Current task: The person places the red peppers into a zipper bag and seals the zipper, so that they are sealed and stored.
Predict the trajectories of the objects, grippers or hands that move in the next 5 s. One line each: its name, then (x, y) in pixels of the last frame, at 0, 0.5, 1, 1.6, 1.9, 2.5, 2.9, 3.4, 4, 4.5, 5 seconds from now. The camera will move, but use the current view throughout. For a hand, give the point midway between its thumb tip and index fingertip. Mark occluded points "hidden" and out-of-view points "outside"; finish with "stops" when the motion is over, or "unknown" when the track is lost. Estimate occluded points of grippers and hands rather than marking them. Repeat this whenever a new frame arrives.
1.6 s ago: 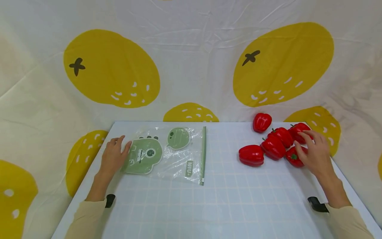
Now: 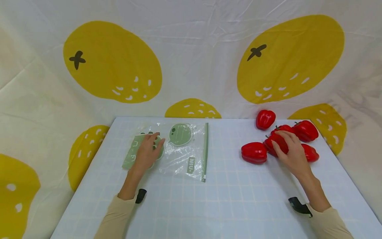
left hand: (160, 138) (171, 137) (181, 137) (193, 138) (198, 140) (205, 146) (206, 151) (202, 153) (199, 152) (197, 149) (195, 147)
right hand: (276, 141) (263, 139) (250, 140) (236, 141) (230, 142) (222, 145) (220, 147) (216, 149) (208, 152) (205, 154) (204, 155)

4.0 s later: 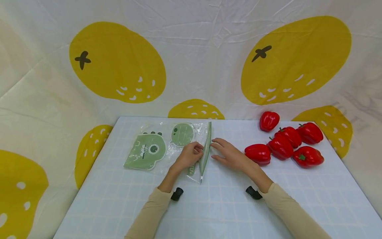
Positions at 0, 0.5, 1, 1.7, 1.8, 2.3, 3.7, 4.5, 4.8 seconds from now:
left hand: (202, 152) (200, 150) (198, 147) (191, 144) (193, 145) stops
right hand: (211, 153) (208, 155) (207, 156) (208, 155) (208, 155) (212, 153) (249, 151) (257, 156) (257, 155)

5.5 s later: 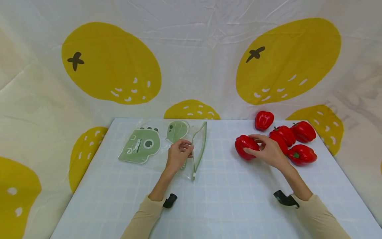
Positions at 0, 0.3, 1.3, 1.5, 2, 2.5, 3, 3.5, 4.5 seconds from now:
red bell pepper: (247, 147) (242, 145) (220, 140) (216, 139) (208, 141) (204, 142) (199, 140) (195, 140) (191, 140)
right hand: (249, 144) (246, 141) (225, 136) (221, 136) (213, 138) (210, 139) (207, 141) (203, 139) (198, 139)

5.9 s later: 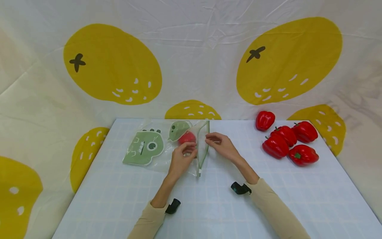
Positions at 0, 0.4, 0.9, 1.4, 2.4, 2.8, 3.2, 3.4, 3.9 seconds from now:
red bell pepper: (276, 147) (276, 147) (276, 147) (276, 147) (274, 147) (274, 147) (273, 146) (271, 146) (260, 144)
right hand: (206, 139) (219, 137) (236, 135) (253, 134) (274, 143) (274, 143) (274, 143) (272, 142) (265, 138)

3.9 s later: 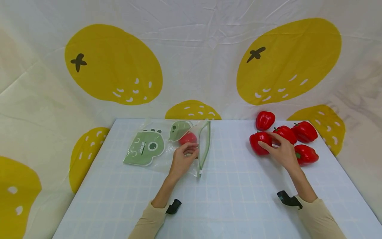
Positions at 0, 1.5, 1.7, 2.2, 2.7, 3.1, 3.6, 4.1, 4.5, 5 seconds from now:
red bell pepper: (261, 143) (222, 138) (218, 138) (209, 138) (204, 138) (203, 139) (200, 140) (197, 140) (192, 139) (187, 139)
right hand: (265, 138) (229, 133) (224, 133) (215, 132) (209, 133) (209, 133) (206, 136) (203, 137) (200, 138) (197, 139)

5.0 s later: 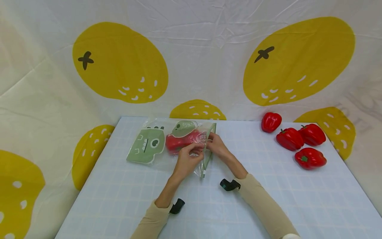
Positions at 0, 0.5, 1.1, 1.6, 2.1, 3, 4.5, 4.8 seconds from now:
right hand: (201, 139) (201, 138) (211, 134) (227, 128) (244, 120) (269, 115) (275, 117) (273, 117)

